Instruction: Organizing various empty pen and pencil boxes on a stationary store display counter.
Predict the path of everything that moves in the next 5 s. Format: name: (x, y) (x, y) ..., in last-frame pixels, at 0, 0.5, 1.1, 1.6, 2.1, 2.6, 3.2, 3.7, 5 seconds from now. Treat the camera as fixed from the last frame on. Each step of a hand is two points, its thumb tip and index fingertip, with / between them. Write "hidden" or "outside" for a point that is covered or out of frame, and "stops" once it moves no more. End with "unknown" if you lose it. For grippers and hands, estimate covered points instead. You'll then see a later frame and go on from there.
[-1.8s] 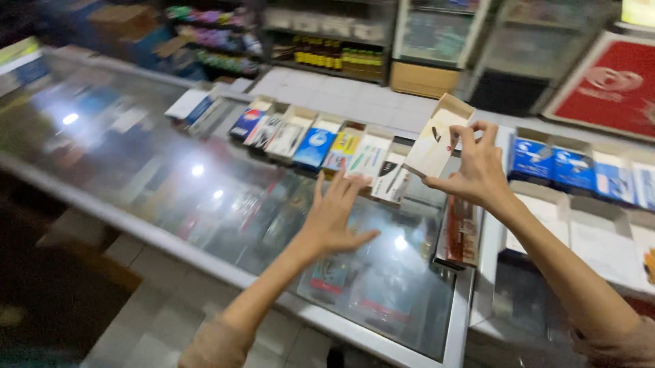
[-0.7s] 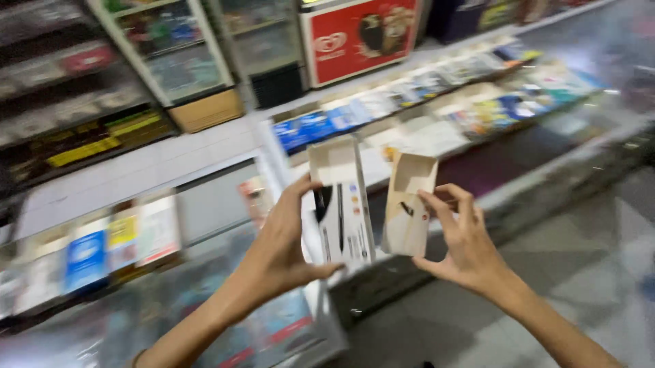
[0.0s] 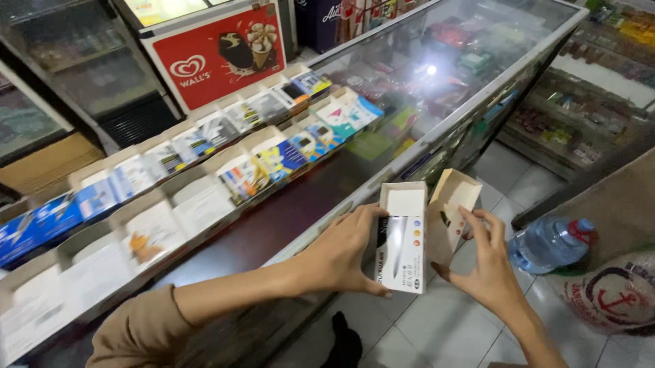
cream pen box with small black mark: (451, 215) (474, 108) (378, 56) (342, 75) (339, 75) (335, 69) stops
white and black pen box with colored dots: (402, 237) (444, 127) (346, 58) (331, 76) (326, 78) stops
left hand: (383, 293)/(383, 212) (431, 171)/(427, 118) (356, 89)/(331, 57) (342, 97)/(313, 76) (339, 95)/(307, 74) (354, 83)/(343, 59) (314, 333)/(327, 348) outside outside
right hand: (437, 271)/(461, 209) (461, 157)/(482, 104) (395, 78)/(382, 43) (365, 85)/(339, 63) (361, 85)/(336, 61) (356, 56)/(346, 46) (217, 255)/(200, 257) outside outside

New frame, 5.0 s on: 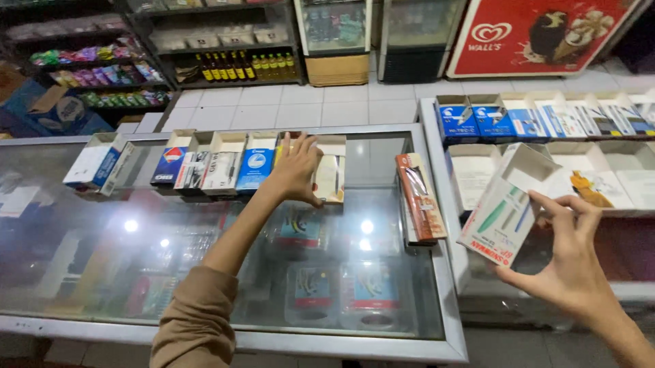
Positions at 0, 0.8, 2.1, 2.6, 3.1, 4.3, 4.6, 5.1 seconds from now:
white box with green pens and red lettering: (507, 208) outside outside outside outside hidden hidden hidden
cream pen box with yellow and red circles: (329, 172) outside outside outside outside hidden hidden hidden
left hand: (319, 205)/(318, 155) outside outside outside outside outside outside (467, 323)/(458, 305)
right hand: (501, 271)/(537, 190) outside outside outside outside outside outside (425, 222)/(415, 215)

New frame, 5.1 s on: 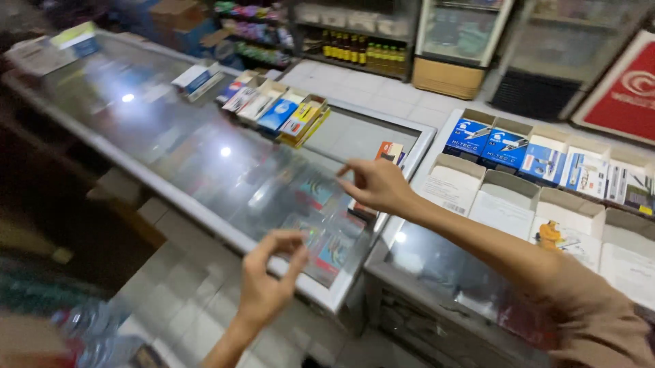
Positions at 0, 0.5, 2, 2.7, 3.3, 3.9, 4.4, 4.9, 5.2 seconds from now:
yellow AE7 pen box: (303, 116) (300, 122) (535, 261) outside outside outside outside outside outside
yellow-orange pen box: (312, 127) (312, 127) (489, 202) outside outside outside outside outside outside
left hand: (308, 254)/(308, 237) (266, 131)/(265, 110) (432, 229)/(495, 179) outside outside outside outside outside outside
right hand: (346, 186)/(342, 178) (286, 144)/(317, 107) (495, 310)/(572, 247) outside outside outside outside outside outside

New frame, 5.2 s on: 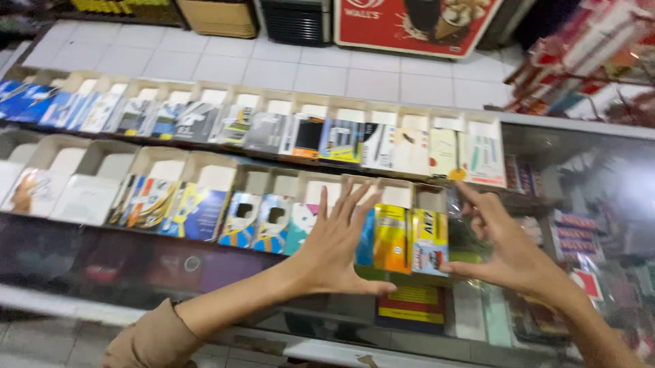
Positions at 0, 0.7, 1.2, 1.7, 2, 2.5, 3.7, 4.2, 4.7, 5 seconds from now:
blue Pilot pen box: hidden outside outside outside outside outside outside outside (214, 321) (351, 328)
dark gray pen box: hidden hidden hidden outside outside outside outside outside (148, 266) (245, 275)
left hand: (390, 290)/(378, 194) outside outside outside outside outside outside outside (112, 340)/(129, 249) (231, 352)/(223, 262)
right hand: (445, 272)/(456, 183) (215, 316)/(191, 298) outside outside outside outside outside outside/(33, 348) outside/(252, 303) outside/(381, 304)

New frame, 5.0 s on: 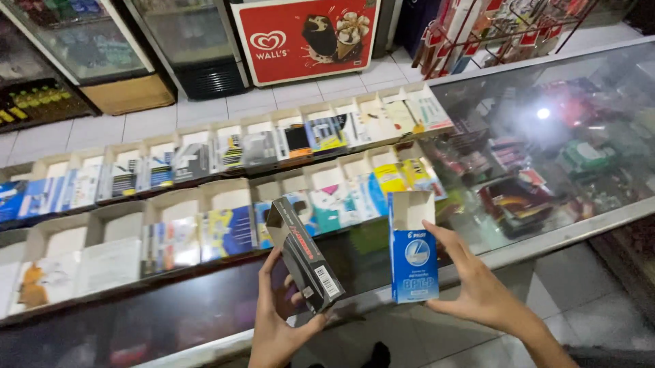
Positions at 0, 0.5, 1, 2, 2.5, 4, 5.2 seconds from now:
blue Pilot pen box: (413, 247) (508, 174) (510, 154) (473, 160) (472, 161) hidden hidden
dark gray pen box: (304, 256) (427, 238) (465, 177) (437, 170) (440, 170) hidden hidden
left hand: (325, 320)/(281, 251) (446, 297)/(408, 224) (474, 224)/(456, 166) (454, 208)/(426, 158) (459, 208)/(428, 154) outside outside
right hand: (430, 305)/(425, 223) (511, 228)/(518, 157) (525, 198)/(508, 138) (489, 196)/(465, 144) (489, 198)/(465, 144) outside outside

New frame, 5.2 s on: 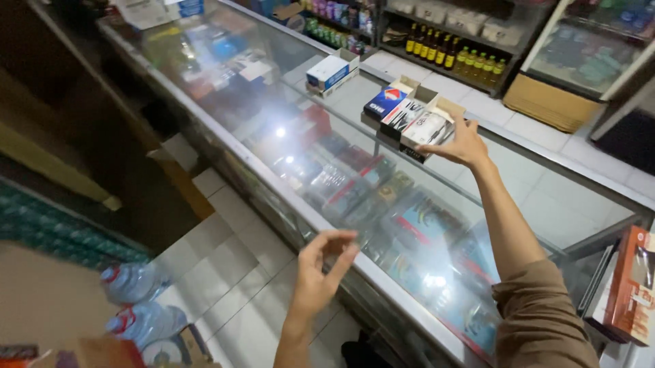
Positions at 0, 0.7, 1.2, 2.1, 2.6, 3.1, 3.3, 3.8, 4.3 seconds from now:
white GEL INK pen box: (431, 126) (494, 106) (502, 176) outside hidden hidden hidden hidden hidden
black and white MINI pen box: (418, 150) (427, 140) (450, 130) outside outside hidden hidden hidden hidden
left hand: (357, 252)/(357, 239) (412, 133)/(429, 121) (419, 165)/(444, 116) outside outside unknown
right hand: (419, 150)/(451, 120) (483, 171)/(520, 114) (488, 244)/(533, 185) outside unknown

